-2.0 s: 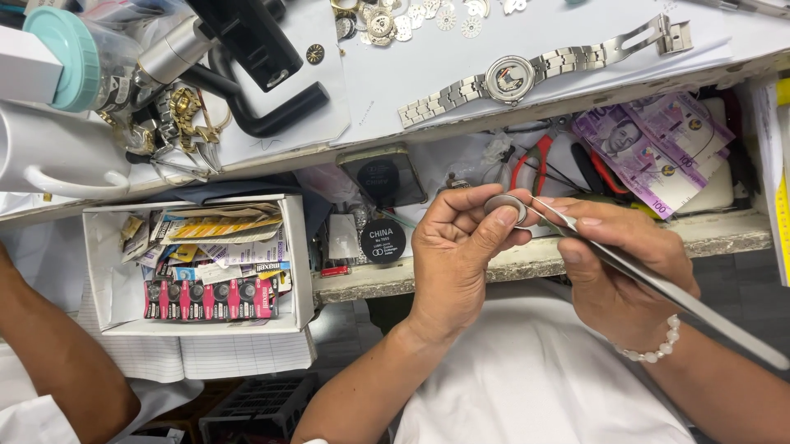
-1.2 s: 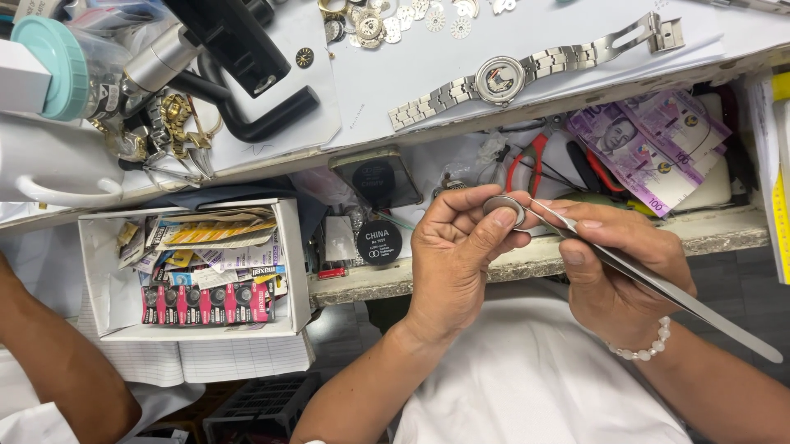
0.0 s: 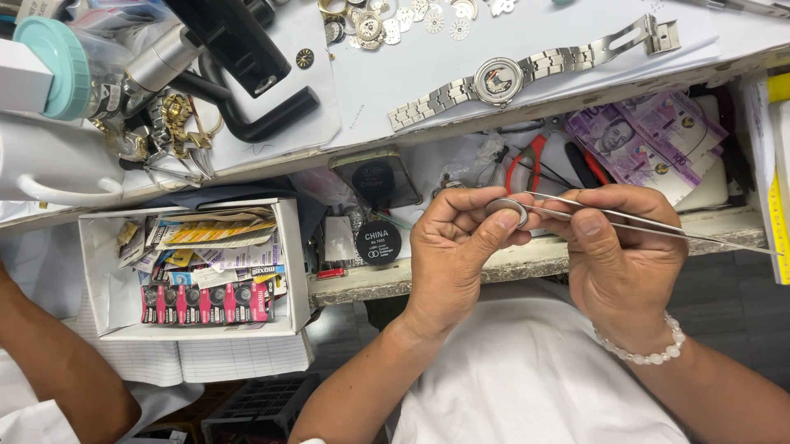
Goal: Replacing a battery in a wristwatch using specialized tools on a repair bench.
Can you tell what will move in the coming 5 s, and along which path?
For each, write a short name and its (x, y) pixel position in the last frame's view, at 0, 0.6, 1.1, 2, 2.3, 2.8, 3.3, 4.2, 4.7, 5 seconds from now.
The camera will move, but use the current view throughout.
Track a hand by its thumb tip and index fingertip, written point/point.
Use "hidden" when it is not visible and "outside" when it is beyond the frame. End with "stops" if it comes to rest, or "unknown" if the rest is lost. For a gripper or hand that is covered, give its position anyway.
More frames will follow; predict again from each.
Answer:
round steel watch case back: (506, 213) (507, 217) (504, 218) (503, 228) (502, 229) (499, 221) (493, 213) stops
long steel tweezers: (642, 223) (615, 215) (639, 241) (634, 255) (633, 267) (629, 269) (641, 234) (642, 238) (626, 255) (634, 244)
thin black gasket ring: hidden hidden hidden hidden (525, 230) hidden hidden hidden hidden (501, 217)
left hand: (511, 217)/(501, 195) (510, 222)/(508, 193) (510, 223)/(510, 188) (513, 233)/(520, 200) (511, 236)/(516, 192) (507, 227)/(512, 200) (499, 220)/(505, 197) (496, 220)/(506, 199) (500, 219)/(502, 185) (492, 228)/(504, 181)
right hand: (586, 219)/(584, 201) (586, 220)/(577, 201) (567, 236)/(574, 217) (558, 243)/(567, 225) (553, 253)/(562, 235) (549, 259)/(560, 239) (578, 231)/(583, 213) (568, 231)/(576, 216) (549, 249)/(550, 239) (558, 237)/(562, 229)

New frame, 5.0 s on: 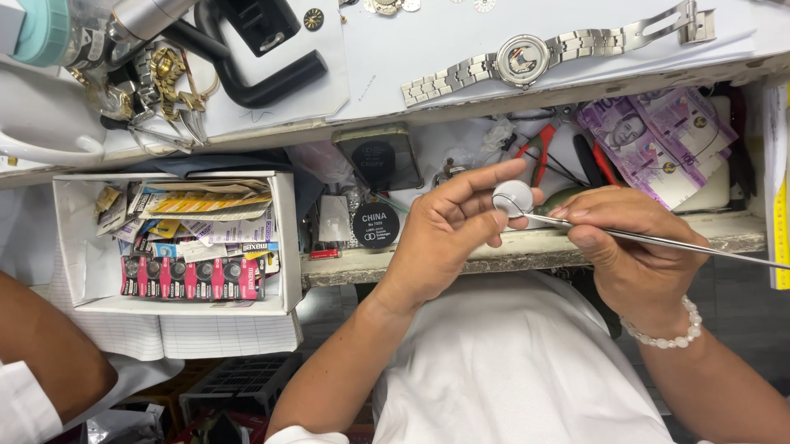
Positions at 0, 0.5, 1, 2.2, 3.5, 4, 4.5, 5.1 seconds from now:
round steel watch case back: (512, 199) (501, 186) (489, 181) (494, 186) (443, 210) (434, 183) (439, 174) (490, 185)
long steel tweezers: (654, 241) (643, 287) (757, 167) (734, 207) outside hidden hidden hidden
thin black gasket ring: (507, 206) (510, 260) hidden hidden (742, 26) stops
small white tissue wad: (500, 133) (500, 133) hidden hidden hidden hidden (484, 170) (519, 196)
left hand: (507, 216)/(523, 167) (491, 177)/(509, 165) (482, 180)/(493, 157) (496, 193)/(490, 173) (447, 213)/(439, 190) (436, 189)/(427, 168) (441, 179)/(440, 164) (494, 192)/(492, 175)
right hand: (575, 229)/(578, 221) (541, 276)/(547, 261) (713, 149)/(695, 151) (738, 182)/(660, 180) outside (516, 142)/(498, 133) (492, 169)/(486, 168) (517, 189)/(511, 181)

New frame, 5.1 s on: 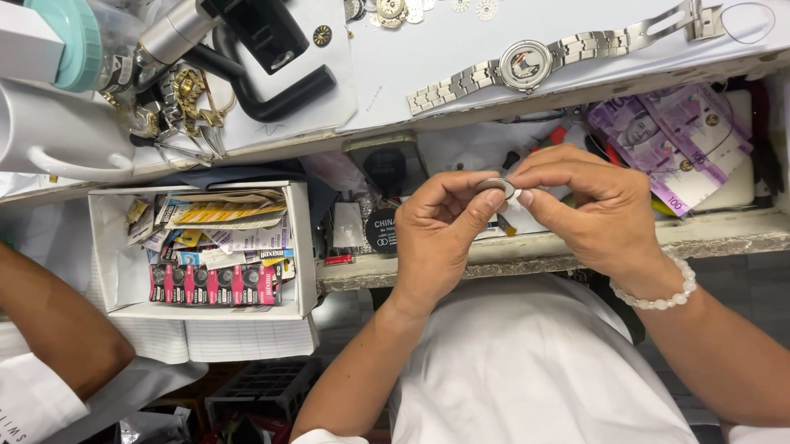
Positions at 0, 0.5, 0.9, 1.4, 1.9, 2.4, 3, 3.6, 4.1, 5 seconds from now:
round steel watch case back: (494, 190) (504, 195) (508, 189) (505, 185) (518, 201) (523, 203) (521, 192) (518, 191) (533, 207) (536, 205)
small white tissue wad: (520, 200) (523, 205) (525, 199) (522, 200) (535, 216) (541, 226) (537, 219) (536, 207) (553, 212) (558, 220)
left hand: (498, 197)/(495, 180) (503, 203)/(497, 186) (502, 194)/(500, 173) (505, 195)/(479, 149) (511, 212)/(507, 183) (517, 216)/(509, 189) (517, 202)/(512, 179) (519, 195)/(512, 178) (534, 213)/(507, 174) (539, 209)/(523, 182)
right hand: (521, 193)/(515, 185) (527, 197)/(526, 192) (527, 198)/(529, 185) (526, 194)/(530, 187) (535, 206)/(541, 201) (541, 208)/(546, 197) (543, 196)/(543, 190) (543, 195)/(540, 190) (548, 197)/(548, 195) (557, 206)/(563, 197)

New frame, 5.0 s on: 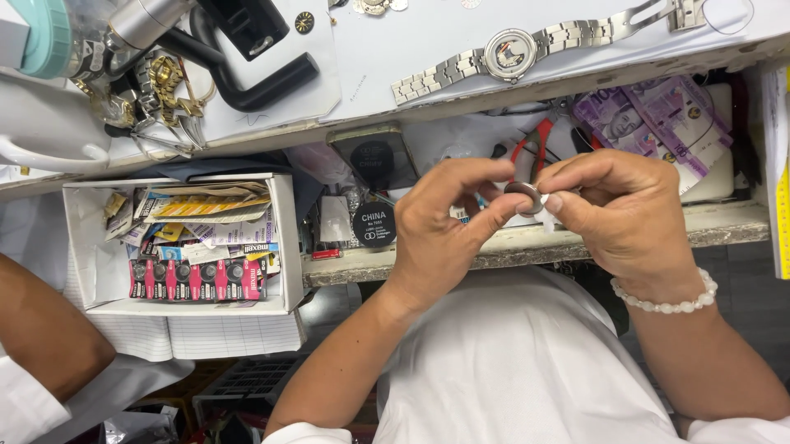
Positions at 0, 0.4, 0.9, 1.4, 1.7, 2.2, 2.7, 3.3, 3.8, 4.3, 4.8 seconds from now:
round steel watch case back: (523, 197) (523, 194) (523, 189) (521, 182) (516, 182) (510, 189) (470, 181) (487, 186) (479, 186) (461, 182) (475, 184)
small white tissue wad: (546, 212) (544, 212) (544, 206) (542, 200) (537, 204) (533, 199) (585, 182) (494, 183) (491, 186) (495, 166) (495, 166)
green rubber air blower: hidden hidden hidden hidden hidden hidden hidden hidden hidden (557, 193) (525, 215)
left hand: (527, 201)/(510, 173) (515, 198)/(515, 172) (521, 200)/(519, 165) (506, 187)/(516, 157) (506, 192)/(504, 170) (506, 192)/(503, 172) (464, 180)/(462, 170) (462, 178)/(489, 152) (467, 186)/(472, 157) (478, 198)/(468, 159) (491, 204)/(478, 158)
right hand: (545, 198)/(550, 190) (540, 197)/(546, 185) (542, 188)/(549, 175) (542, 185)/(548, 170) (539, 185)/(544, 173) (531, 188)/(534, 177) (577, 162)/(552, 135) (487, 184)/(502, 157) (487, 184)/(493, 151) (549, 207)/(541, 186) (528, 234)/(514, 207)

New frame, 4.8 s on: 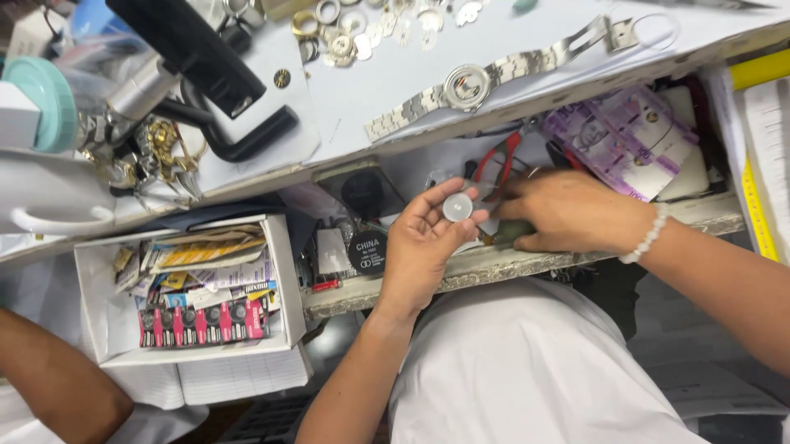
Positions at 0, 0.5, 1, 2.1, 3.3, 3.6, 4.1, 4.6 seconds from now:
round steel watch case back: (458, 207) (471, 217) hidden (386, 128) (399, 115) stops
green rubber air blower: (515, 231) (540, 200) (576, 178) (551, 218) stops
left hand: (475, 225)/(459, 183) (466, 217)/(472, 198) (503, 206)/(517, 188) (403, 139)/(389, 101) (423, 140)/(384, 85) (425, 139)/(385, 88) stops
right hand: (518, 249)/(502, 224) (499, 212)/(497, 203) (590, 143)/(546, 156) outside outside outside outside outside

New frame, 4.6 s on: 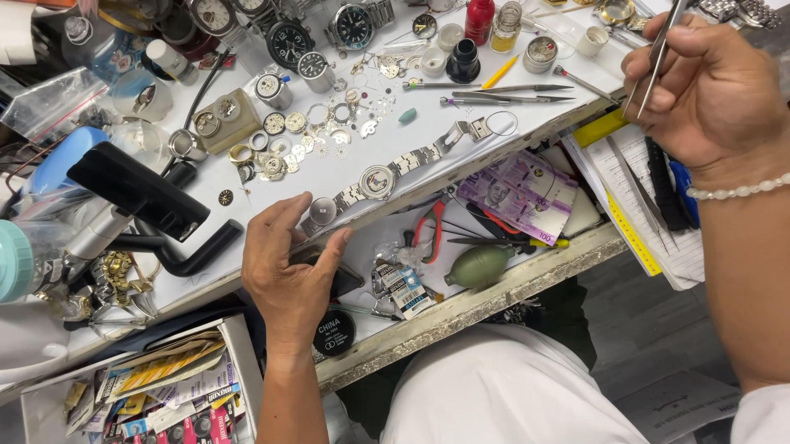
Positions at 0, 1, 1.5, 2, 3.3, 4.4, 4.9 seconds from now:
long steel tweezers: (657, 55) (592, 128) (512, 208) (481, 239) (427, 272) (456, 282) (453, 298)
round black lid marked CHINA: (332, 333) (332, 333) (332, 333) (332, 333) (373, 290) (406, 277) (416, 278)
round grease tin base with blue sponge: hidden hidden hidden hidden (422, 284) (437, 269) (434, 272)
left hand: (345, 227)/(306, 198) (436, 311)/(412, 310) (416, 314)/(404, 307) (400, 309)/(377, 303) (397, 315)/(372, 263) (431, 299)/(416, 239) (433, 301)/(422, 245)
right hand: (673, 37)/(654, 32) (599, 115)/(615, 115) unknown

